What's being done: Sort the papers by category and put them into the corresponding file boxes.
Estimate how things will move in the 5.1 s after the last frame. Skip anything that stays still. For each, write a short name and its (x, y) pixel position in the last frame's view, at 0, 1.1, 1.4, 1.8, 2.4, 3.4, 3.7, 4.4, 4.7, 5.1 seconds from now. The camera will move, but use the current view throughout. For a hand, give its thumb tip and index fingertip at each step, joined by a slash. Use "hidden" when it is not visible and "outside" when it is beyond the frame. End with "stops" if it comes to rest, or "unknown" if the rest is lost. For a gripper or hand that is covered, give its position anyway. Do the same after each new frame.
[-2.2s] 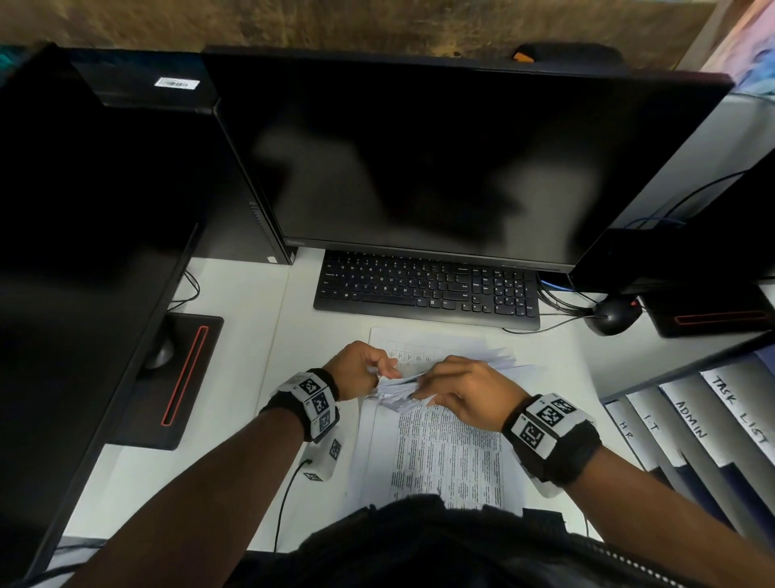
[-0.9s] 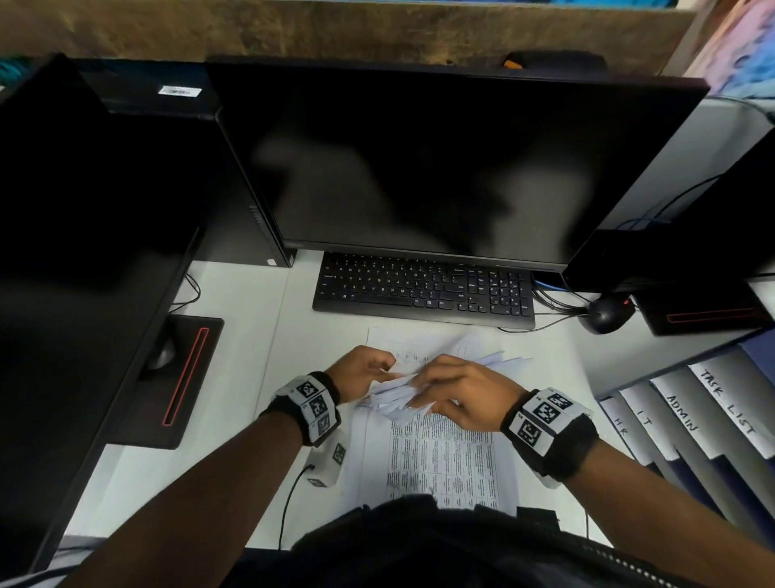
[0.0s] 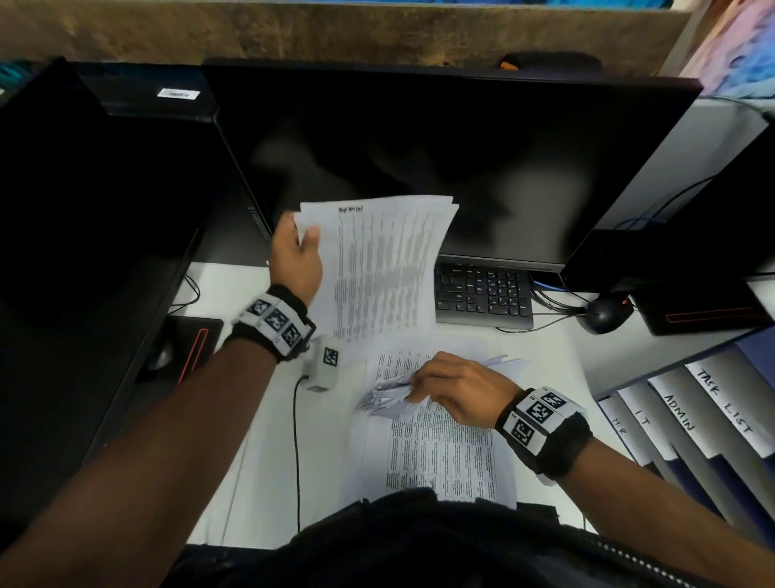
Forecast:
stack of mixed printed papers: (436, 443) (489, 488) (502, 476) (510, 477) (438, 450) (443, 468) (447, 468) (454, 470) (451, 462) (449, 457)
bundle of printed papers marked ADMIN: (373, 269) (408, 437) (423, 456) (439, 461) (440, 469) hidden hidden hidden hidden hidden
printed sheet with a table: hidden hidden hidden hidden (400, 358) (409, 310) (416, 306) (385, 359) (397, 360) (399, 353)
left hand: (313, 233)/(317, 223) (341, 339)/(348, 345) (360, 369)/(365, 367) (388, 389)/(377, 370) (372, 374)/(370, 371) (363, 273)/(367, 269) (364, 272)/(372, 263) (337, 340)/(333, 330) (381, 376)/(330, 359) (370, 375)/(337, 355)
right hand: (432, 393)/(410, 398) (430, 346)/(423, 349) (418, 370)/(413, 370) (421, 363)/(404, 358) (431, 388)/(415, 385) (446, 392)/(424, 400) (453, 392)/(428, 404) (489, 393)/(459, 412) (491, 388)/(463, 406) (488, 385)/(458, 403)

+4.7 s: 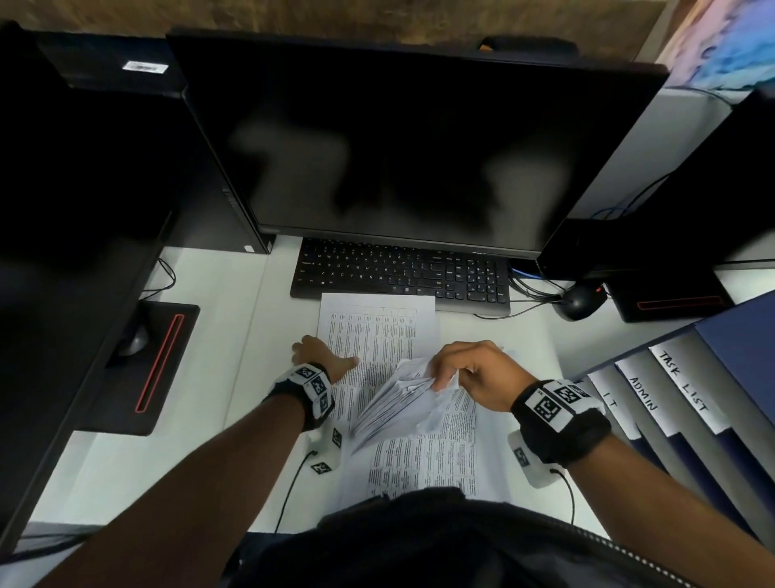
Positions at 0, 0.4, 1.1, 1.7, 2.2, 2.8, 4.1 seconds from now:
stack of mixed printed papers: (424, 443) (422, 438) (433, 458) (425, 440) (420, 443) (426, 448) (411, 423)
printed sheet marked H.R.: hidden hidden (343, 364) (382, 338) (388, 329) (381, 344) (392, 317)
left hand: (359, 362)/(309, 345) (348, 361)/(316, 341) (331, 339)/(341, 313) (355, 333)/(352, 306) (342, 346)/(336, 326) (356, 315)/(379, 312) (359, 347)/(366, 342)
right hand: (464, 371)/(436, 388) (462, 369)/(432, 386) (475, 378)/(442, 395) (459, 374)/(426, 389) (441, 372)/(411, 387) (452, 375)/(419, 390) (412, 359)/(383, 369)

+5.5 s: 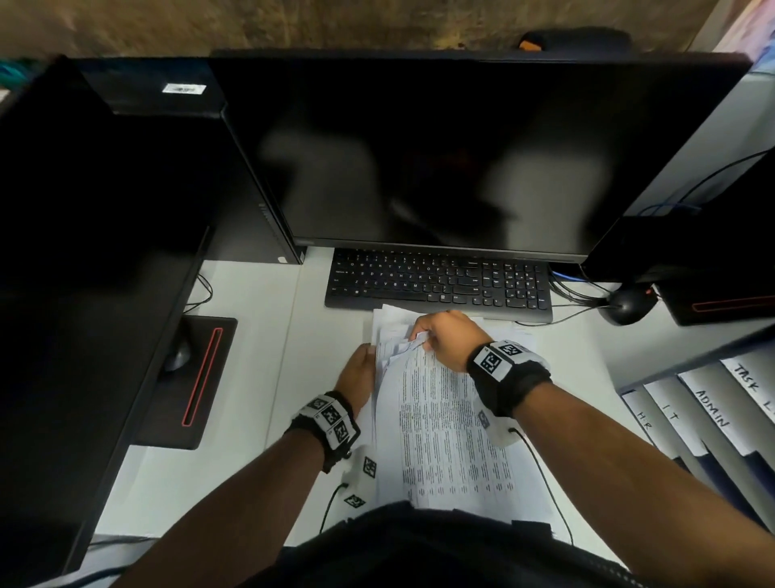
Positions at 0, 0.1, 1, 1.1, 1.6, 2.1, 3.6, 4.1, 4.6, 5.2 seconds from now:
stack of mixed printed papers: (448, 412) (449, 412) (494, 538) stops
bundle of printed papers marked ADMIN: (442, 424) (443, 425) (458, 400) (458, 403) (466, 448) (466, 440) (621, 531) (620, 471) (652, 486) (610, 492)
left hand: (379, 346)/(389, 352) (375, 346)/(386, 371) (410, 358)/(400, 343) (421, 364)/(407, 343) (427, 379)/(415, 344) (417, 369)/(418, 365) (605, 415)/(616, 406) (553, 376)/(562, 375) (571, 397)/(586, 398) (544, 395)/(546, 399)
right hand: (446, 339)/(409, 344) (434, 344)/(407, 343) (516, 359)/(548, 331) (505, 372)/(527, 344) (523, 376)/(560, 350) (527, 376)/(549, 371) (723, 550)/(732, 539) (732, 571)/(732, 550) outside outside

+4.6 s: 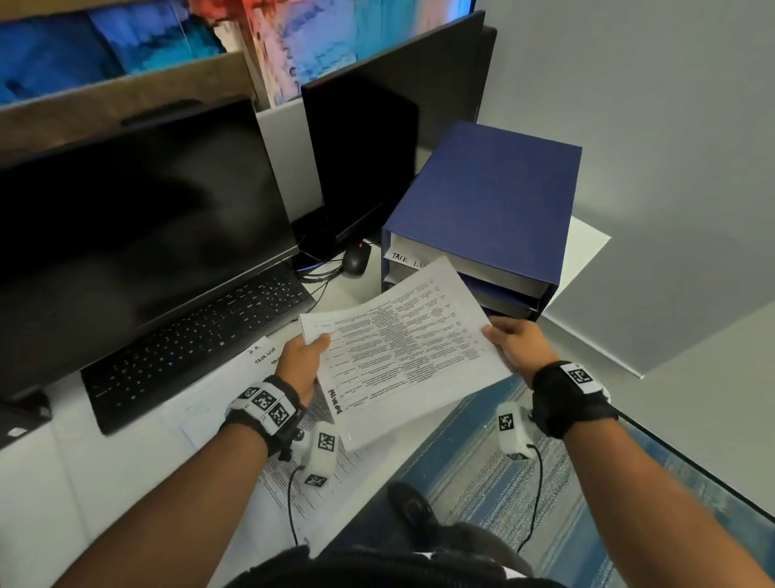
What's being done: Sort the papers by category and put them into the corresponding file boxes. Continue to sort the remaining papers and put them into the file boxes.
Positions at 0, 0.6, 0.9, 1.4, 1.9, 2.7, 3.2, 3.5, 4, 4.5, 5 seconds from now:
stack of mixed printed papers: (281, 461) (281, 461) (281, 461) (281, 461) (281, 461) (281, 461) (281, 461) (281, 461) (246, 441) (214, 422) (194, 405)
bundle of printed papers marked ADMIN: (402, 352) (385, 375) (388, 353) (423, 328) (451, 305) (452, 292) hidden hidden hidden hidden hidden
left hand: (327, 338)/(338, 332) (310, 350)/(316, 352) (317, 332)/(316, 335) (361, 317)/(366, 318) (409, 300)/(412, 295) (408, 278)/(403, 273) (320, 324)/(315, 325) (215, 426)/(194, 414) (207, 447)/(172, 432) (216, 421)/(211, 402) (234, 412)/(221, 402)
right hand: (476, 327)/(477, 329) (463, 333)/(455, 315) (471, 309)/(470, 302) (474, 347)/(473, 344) (501, 338)/(500, 343) (492, 312)/(488, 301) (434, 314)/(430, 309) (348, 360)/(343, 358) (312, 379)/(317, 360) (285, 370)/(265, 355) (244, 393)/(241, 393)

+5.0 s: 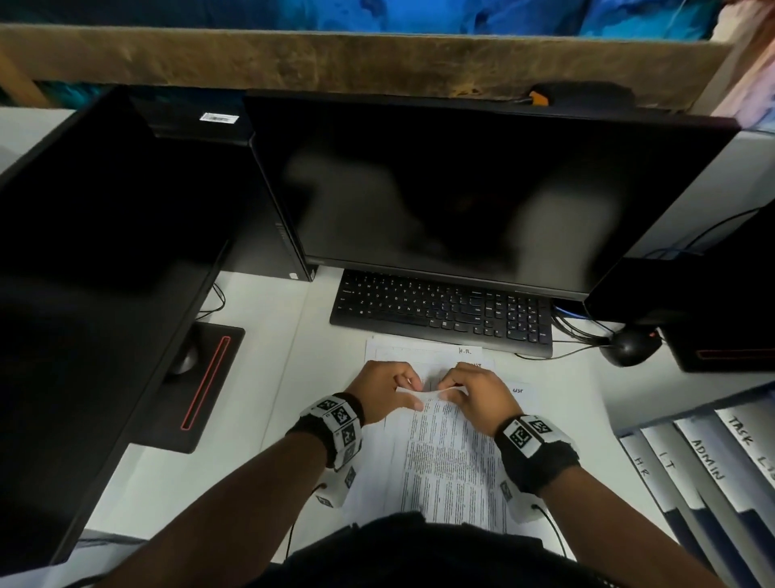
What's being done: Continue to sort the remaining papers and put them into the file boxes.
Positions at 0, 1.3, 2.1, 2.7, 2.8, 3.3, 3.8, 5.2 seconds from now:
left hand: (421, 405)/(419, 389) (390, 373)/(394, 357) (417, 390)/(418, 377) (391, 380)/(394, 368) (392, 377)/(395, 370) (415, 395)/(422, 396) (386, 380)/(387, 365) (401, 395)/(401, 392)
right hand: (437, 394)/(436, 392) (446, 400)/(436, 385) (435, 403)/(430, 402) (438, 406)/(432, 395) (436, 405)/(429, 399) (435, 413)/(429, 410) (445, 408)/(434, 392) (441, 416)/(423, 408)

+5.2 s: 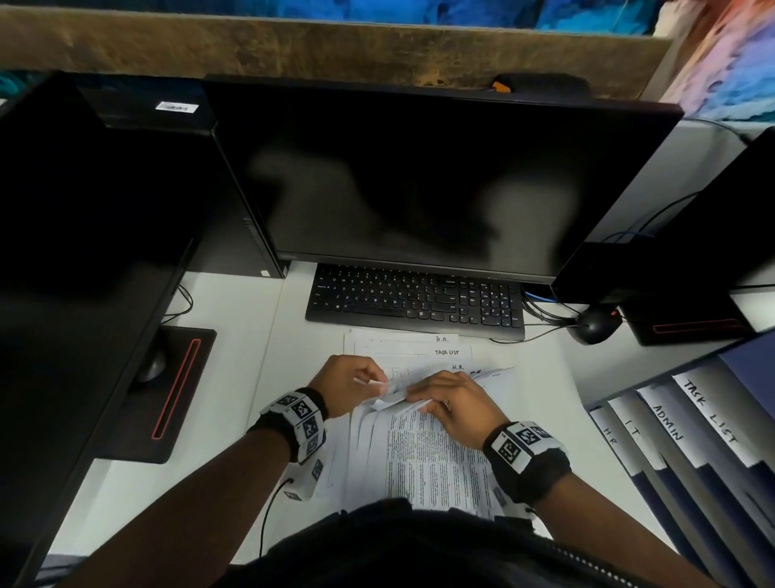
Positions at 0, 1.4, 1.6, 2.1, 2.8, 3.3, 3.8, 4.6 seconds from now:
left hand: (383, 385)/(383, 383) (375, 361)/(384, 357) (365, 377)/(368, 359) (391, 389)/(390, 387) (369, 370)/(369, 360) (388, 391)/(393, 395) (364, 376)/(364, 356) (379, 376)/(388, 385)

